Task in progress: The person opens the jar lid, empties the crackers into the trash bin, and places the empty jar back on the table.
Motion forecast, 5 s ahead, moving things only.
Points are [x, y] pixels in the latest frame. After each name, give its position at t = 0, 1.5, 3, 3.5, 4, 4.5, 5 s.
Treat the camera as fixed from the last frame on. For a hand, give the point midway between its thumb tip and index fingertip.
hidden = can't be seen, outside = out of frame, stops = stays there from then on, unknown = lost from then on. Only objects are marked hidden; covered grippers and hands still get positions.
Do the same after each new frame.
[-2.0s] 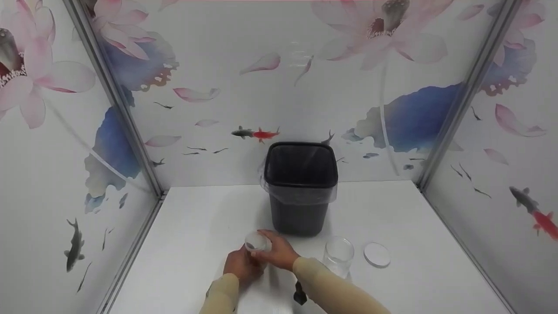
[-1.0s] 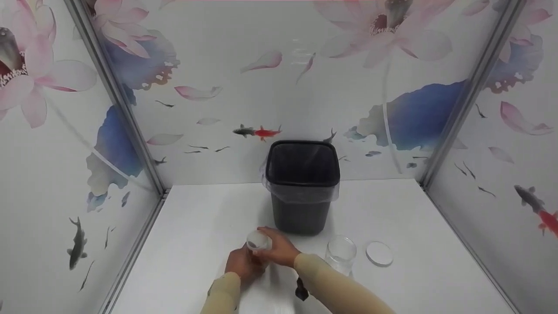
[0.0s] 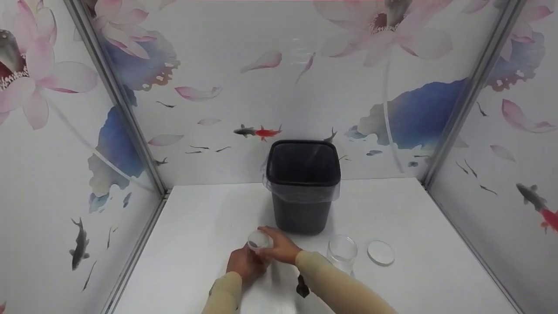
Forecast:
clear round jar lid: [259, 239] [259, 239] [259, 239] [259, 239] [260, 237] [279, 231] [288, 250]
right hand: [262, 239] [262, 240] [263, 239] [261, 240] [262, 238] [281, 232] [292, 248]

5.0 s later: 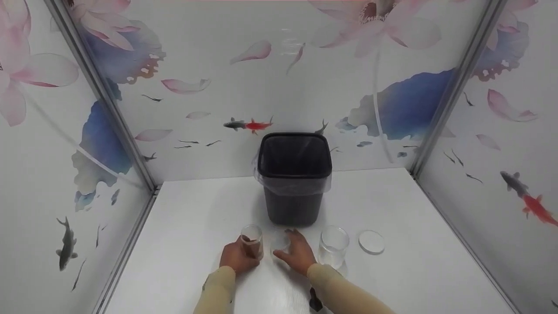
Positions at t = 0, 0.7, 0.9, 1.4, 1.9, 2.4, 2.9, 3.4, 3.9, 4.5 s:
clear plastic cracker jar: [252, 242] [253, 242] [253, 243] [253, 243] [252, 243] [253, 242] [253, 242] [248, 239] [221, 200] [242, 155]
left hand: [259, 251] [259, 251] [259, 250] [259, 251] [258, 251] [259, 251] [259, 249] [256, 246] [231, 207] [239, 165]
right hand: [285, 240] [289, 248] [288, 247] [290, 246] [295, 205] [334, 166] [326, 167] unknown

